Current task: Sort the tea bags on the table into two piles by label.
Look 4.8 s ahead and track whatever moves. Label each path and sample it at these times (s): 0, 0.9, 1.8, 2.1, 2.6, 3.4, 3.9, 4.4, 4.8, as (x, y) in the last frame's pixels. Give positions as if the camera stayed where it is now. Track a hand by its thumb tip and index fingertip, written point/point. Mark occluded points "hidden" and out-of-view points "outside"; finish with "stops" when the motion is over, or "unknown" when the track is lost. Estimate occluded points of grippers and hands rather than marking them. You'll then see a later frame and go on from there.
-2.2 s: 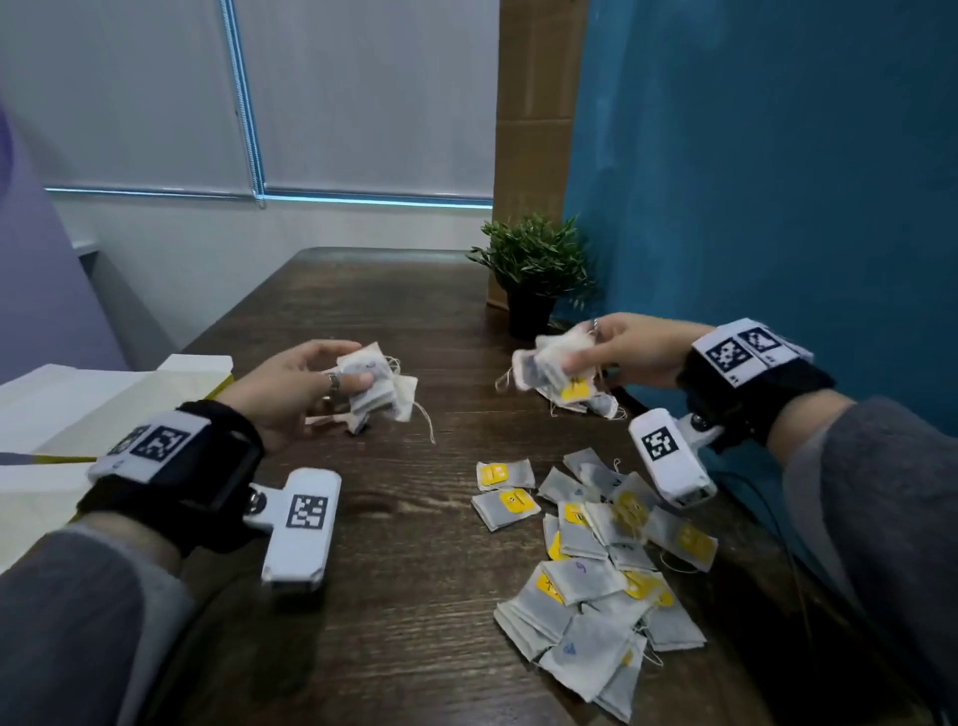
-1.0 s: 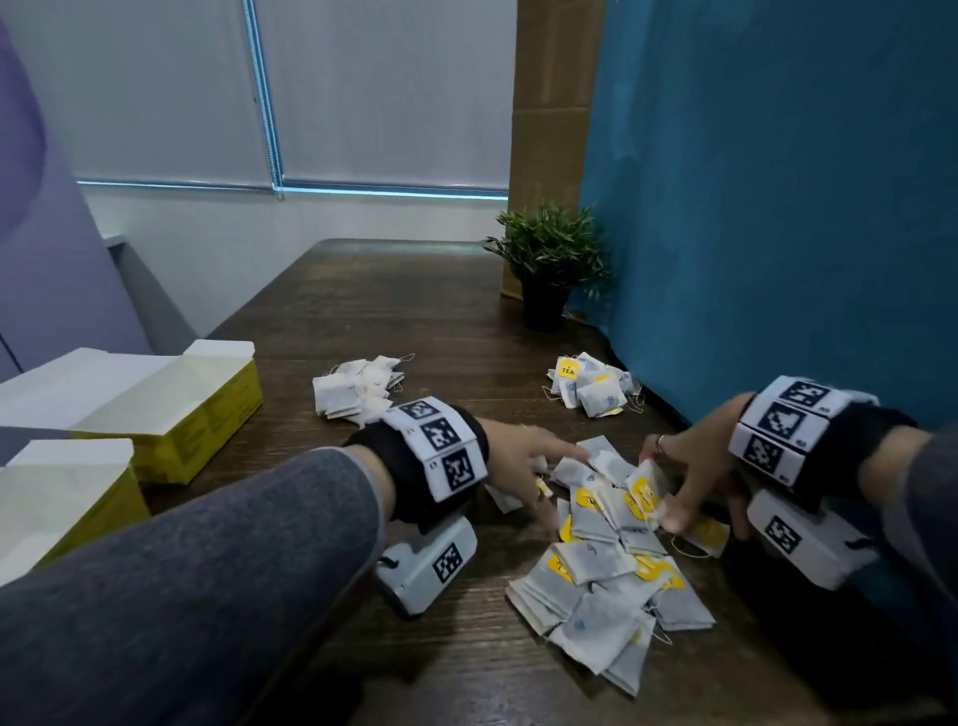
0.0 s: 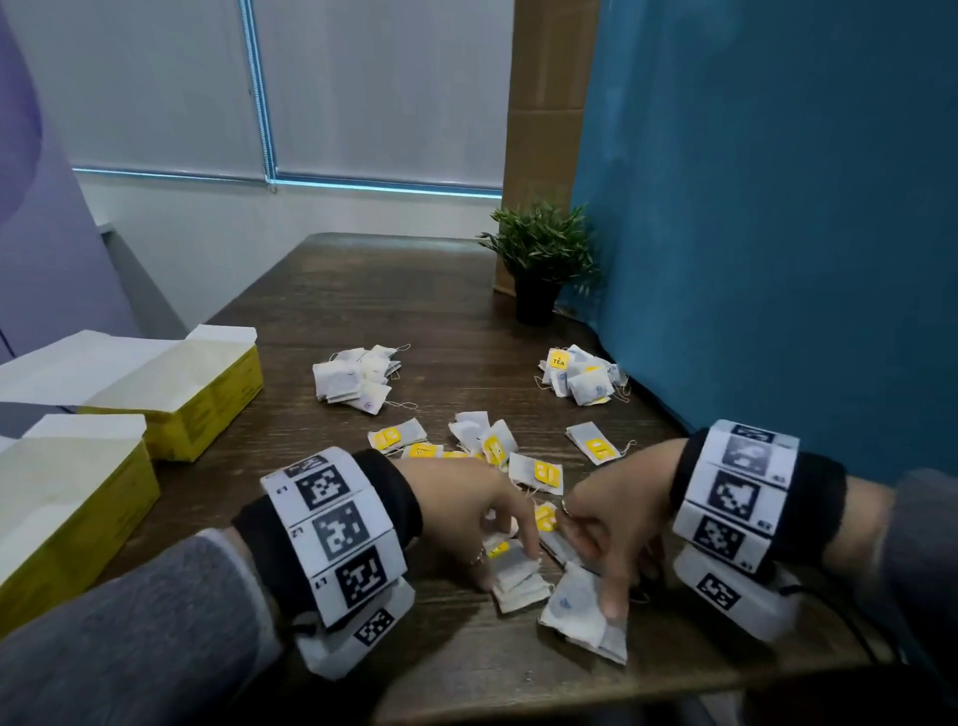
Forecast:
stack of white tea bags: hidden hidden hidden hidden hidden (391, 375) (388, 385) (409, 388) (404, 392)
tea bag with purple mark: hidden (440, 458) (446, 376) (440, 374) (431, 378) hidden hidden hidden hidden
tea bag with purple mark: hidden hidden (525, 359) (518, 351) (489, 354) hidden hidden hidden hidden
yellow-tagged tea bag: hidden hidden (527, 459) (527, 459) (527, 459) (531, 470) (510, 399) (417, 399) hidden
tea bag with blue mark: (578, 606) (520, 560) stops
yellow-tagged tea bag: (509, 561) (452, 538) stops
left hand: (502, 589)/(548, 552) (412, 443)/(453, 421) (426, 392)/(440, 368) (411, 383)/(433, 377) (435, 389)/(442, 364) (387, 375)/(404, 357) (382, 383)/(398, 361) (418, 355)/(440, 370) (408, 389)/(419, 345)
right hand: (607, 610)/(592, 558) (500, 519)/(480, 482) (534, 354)/(525, 354) (527, 348)/(522, 353) (474, 357)/(483, 324) (525, 473)/(520, 442) (520, 407)/(515, 404) (435, 411)/(414, 401) (542, 531)/(512, 496)

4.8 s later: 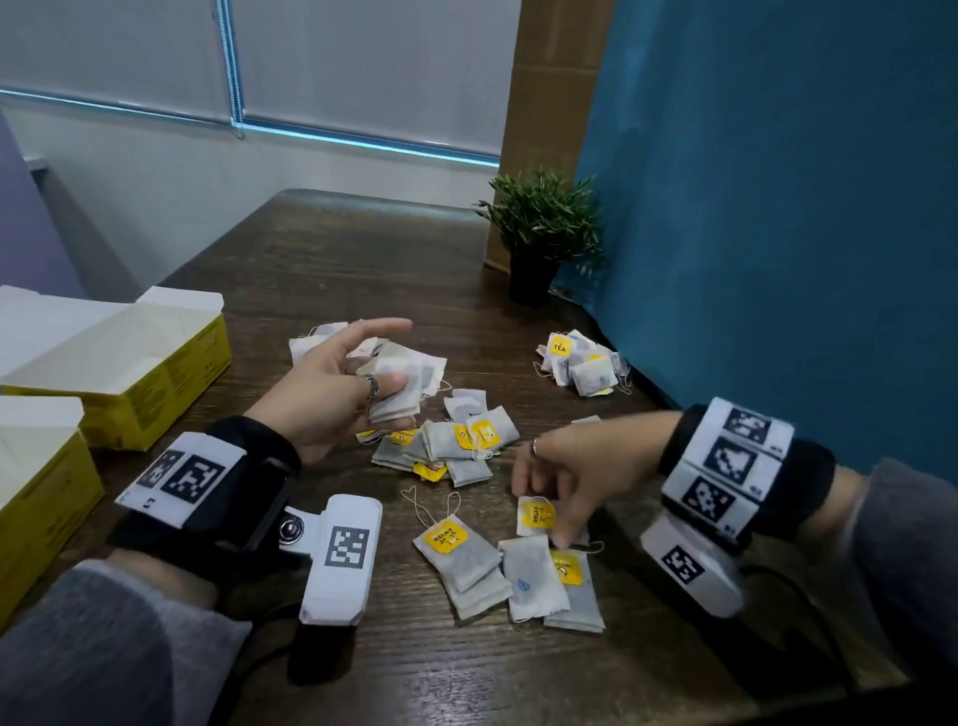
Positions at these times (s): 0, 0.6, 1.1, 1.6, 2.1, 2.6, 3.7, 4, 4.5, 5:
stack of white tea bags: (401, 380) (403, 393) (412, 395) (410, 392) (410, 404) (399, 405) (410, 389) (423, 403) (387, 395) (394, 392)
yellow-tagged tea bag: (542, 516) (584, 429) (531, 404) hidden hidden hidden hidden hidden hidden hidden
tea bag with blue mark: (533, 576) (533, 576) (533, 576) (533, 576) (588, 511) (571, 537) (524, 409) (521, 397) (450, 505) (445, 372)
yellow-tagged tea bag: (575, 591) (575, 591) (575, 591) (575, 591) (575, 591) (564, 558) (461, 430) (437, 521) (437, 539) hidden
left hand: (406, 376)/(421, 327) (403, 389)/(421, 361) (414, 392)/(434, 359) (419, 386)/(427, 352) (419, 392)/(431, 363) (409, 395)/(430, 382) (436, 375)/(435, 383) (453, 403)/(458, 405) (384, 378)/(416, 370) (422, 381)/(438, 372)
right hand: (553, 540)/(516, 498) (535, 439)/(579, 429) (527, 404)/(533, 396) (485, 482)/(486, 462) (583, 519)/(554, 504) (571, 556)/(563, 530) (514, 419)/(532, 412) (511, 402)/(526, 388) (431, 509)/(429, 497) (432, 363)/(444, 353)

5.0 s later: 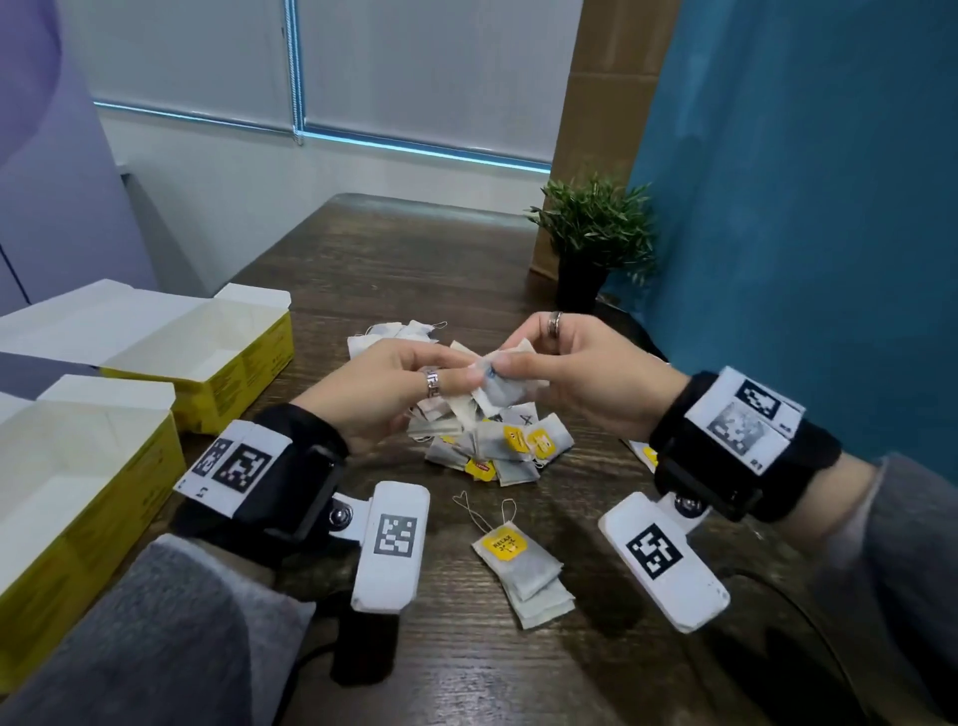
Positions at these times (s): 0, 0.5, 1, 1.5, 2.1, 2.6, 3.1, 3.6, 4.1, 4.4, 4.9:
stack of white tea bags: (457, 392) (439, 375) (451, 396) (481, 388) (446, 368) (442, 378) (471, 400) (460, 389) (460, 416) (460, 421) (477, 400)
small bunch of tea bags: hidden hidden hidden hidden (532, 498) (561, 543) (597, 357) (658, 445) (635, 455) (598, 400) (565, 401)
yellow-tagged tea bag: (516, 558) (515, 560) (515, 446) (518, 402) hidden hidden hidden hidden hidden hidden hidden
white tea bag: (542, 603) (542, 603) (542, 603) (542, 603) (542, 603) (522, 564) hidden hidden hidden hidden hidden
yellow-tagged tea bag: (644, 454) (644, 454) (644, 454) (644, 454) (644, 454) (644, 454) (644, 454) (655, 456) (624, 455) (588, 397) (504, 391)
left hand: (485, 382)/(499, 374) (451, 381)/(461, 330) (451, 395)/(479, 388) (509, 397)/(513, 405) (439, 350)/(442, 346) (425, 364)/(467, 360) (479, 389)/(495, 366) (469, 380)/(480, 338) (471, 392)/(493, 382) (476, 405)/(498, 398) (509, 366)/(516, 395)
right hand: (493, 366)/(507, 356) (526, 524)/(527, 510) (528, 459)/(535, 469) (538, 406)/(545, 418) (505, 500)/(492, 484) (526, 548)/(519, 522) (567, 352)/(563, 342) (646, 460)/(645, 446) (612, 472)/(601, 440) (578, 407)/(597, 403) (505, 406)/(513, 399)

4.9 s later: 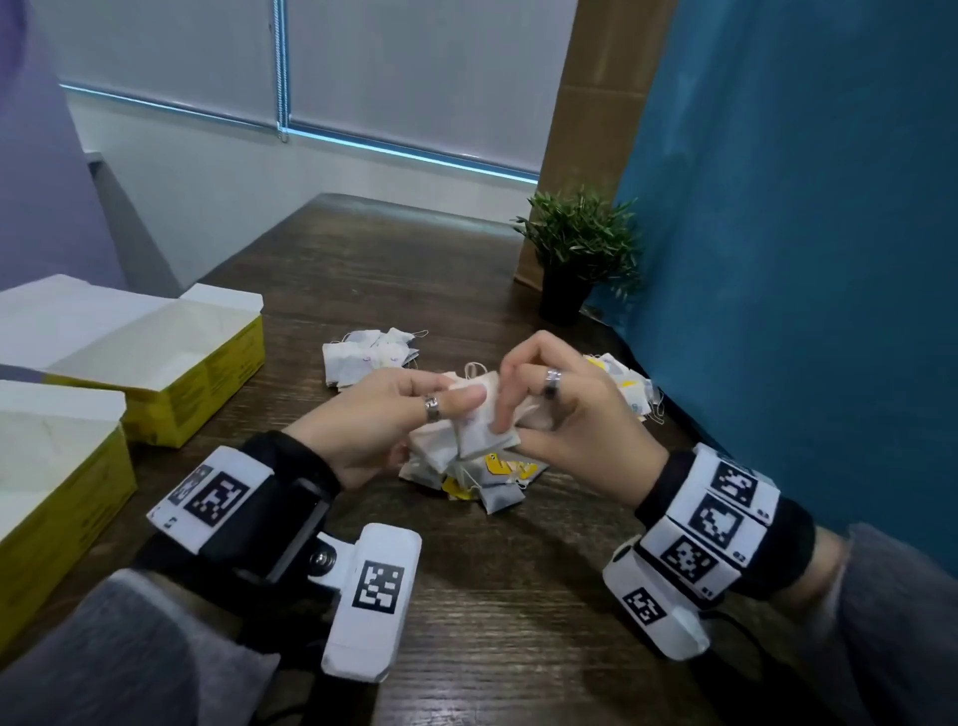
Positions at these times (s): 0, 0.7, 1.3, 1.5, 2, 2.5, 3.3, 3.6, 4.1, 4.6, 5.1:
stack of white tea bags: (454, 422) (392, 370) (388, 367) (387, 362) (393, 329) (376, 360) (376, 348) stops
small bunch of tea bags: (546, 418) (510, 416) (549, 353) (606, 330) (657, 352) (647, 396) hidden hidden hidden hidden (656, 386)
bundle of tea bags with blue marks: hidden hidden hidden hidden hidden hidden (511, 391) (548, 349) (529, 336) (502, 384) (549, 438)
yellow-tagged tea bag: hidden hidden hidden (492, 428) (492, 428) (492, 428) (493, 409) (485, 356) (458, 372) (485, 362) hidden
left hand: (489, 384)/(496, 414) (396, 345)/(394, 323) (390, 346)/(389, 316) (388, 345)/(387, 308) (395, 320)/(398, 291) (371, 347)/(374, 324) (482, 412)/(486, 392) (473, 363)/(475, 359) (454, 365)/(468, 312) (478, 346)/(503, 331) (487, 455)/(494, 429)
right hand: (483, 426)/(492, 419) (492, 428)/(489, 405) (546, 342)/(563, 338) (602, 322)/(617, 321) (649, 338)/(663, 338) (644, 377)/(638, 370) (506, 395)/(513, 391) (555, 351)/(568, 335) (534, 328)/(531, 322) (497, 377)/(507, 358) (529, 433)/(529, 425)

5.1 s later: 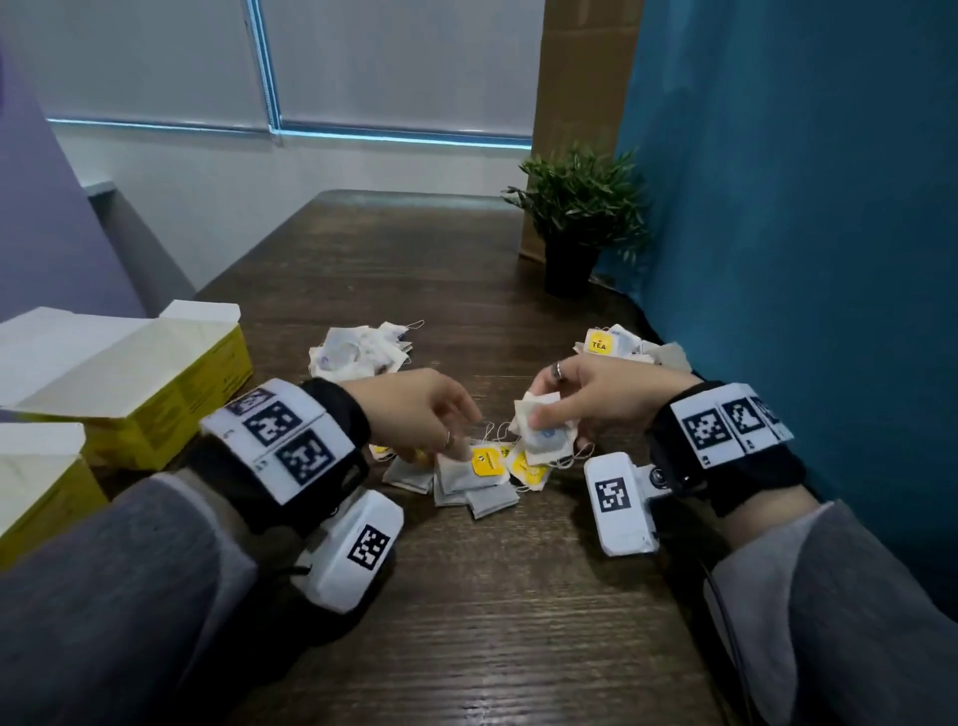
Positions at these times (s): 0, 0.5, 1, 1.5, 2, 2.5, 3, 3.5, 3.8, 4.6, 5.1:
bundle of tea bags with blue marks: (545, 427) (561, 422) (516, 336) (500, 326) (474, 370) (553, 359) (534, 408) (544, 378) (546, 377) (544, 375) (533, 390)
yellow-tagged tea bag: (528, 467) (526, 436) (489, 337) (468, 325) hidden hidden hidden hidden hidden hidden hidden
yellow-tagged tea bag: (472, 467) (459, 354) (375, 304) (397, 336) (438, 351) hidden hidden hidden hidden hidden hidden
tea bag marked with an X: hidden (483, 471) (483, 471) (483, 471) (483, 471) (486, 472) (503, 367) (529, 348) (531, 346) (533, 343) (518, 352)
yellow-tagged tea bag: (399, 435) (399, 435) (399, 435) (399, 435) (399, 435) (399, 435) (399, 435) (416, 435) (406, 396) (399, 462) hidden
yellow-tagged tea bag: (410, 473) (410, 473) (410, 473) (410, 473) (410, 473) (410, 473) (410, 473) (410, 473) (410, 473) (425, 466) (441, 392)
left hand: (476, 452)/(484, 423) (440, 356)/(464, 315) (379, 280)/(412, 299) (404, 325)/(447, 328) (472, 363)/(498, 345) (488, 434)/(486, 411) (498, 376)/(489, 377) (415, 453)/(418, 422) (405, 386)/(429, 399) (426, 467)/(417, 460) (435, 417)/(427, 403)
right hand: (522, 423)/(523, 415) (542, 419)/(547, 401) (528, 349)/(524, 339) (516, 338)/(511, 319) (462, 367)/(456, 344) (540, 343)/(541, 326) (511, 405)/(508, 388) (528, 380)/(534, 365) (528, 375)/(535, 361) (530, 376)/(533, 359) (517, 394)/(511, 375)

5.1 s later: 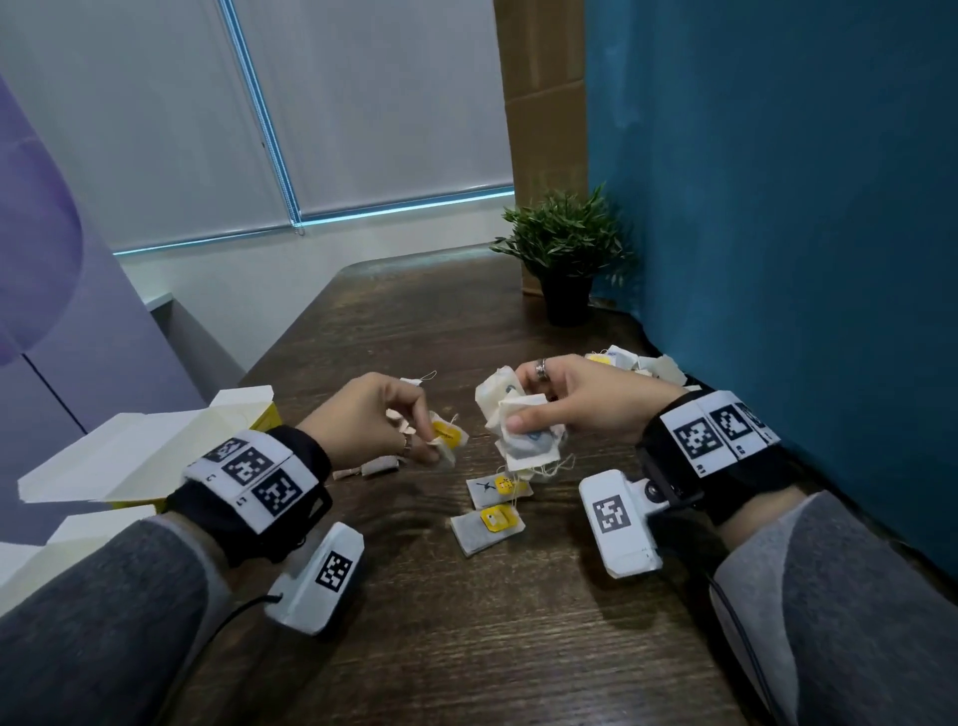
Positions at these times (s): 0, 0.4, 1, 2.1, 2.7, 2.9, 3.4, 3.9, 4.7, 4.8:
bundle of tea bags with blue marks: (521, 422) (522, 424) (532, 392) (541, 393) (532, 418) (530, 418) (518, 404) (546, 377) (521, 384) (518, 394)
yellow-tagged tea bag: (442, 436) (459, 404) (474, 390) hidden hidden hidden hidden hidden hidden hidden
yellow-tagged tea bag marked with an X: (498, 488) (498, 488) (498, 488) (498, 488) (498, 488) (506, 496) (470, 376) hidden hidden hidden
yellow-tagged tea bag: (488, 527) (488, 527) (488, 527) (488, 527) (488, 527) (488, 527) (488, 527) (488, 527) (481, 416) (484, 428)
left hand: (438, 459)/(428, 447) (446, 421)/(438, 425) (455, 405)/(445, 411) (501, 479)/(502, 469) (498, 484)/(492, 464) (507, 505)/(504, 471) (476, 388)/(464, 371) (491, 509)/(480, 506) (451, 431)/(467, 429) (455, 434)/(469, 440)
right hand: (506, 428)/(500, 411) (506, 432)/(503, 410) (518, 394)/(506, 376) (523, 392)/(535, 376) (505, 416)/(513, 405) (509, 413)/(512, 404) (512, 389)/(491, 371) (532, 360)/(533, 354) (516, 357)/(492, 358) (511, 366)/(495, 369)

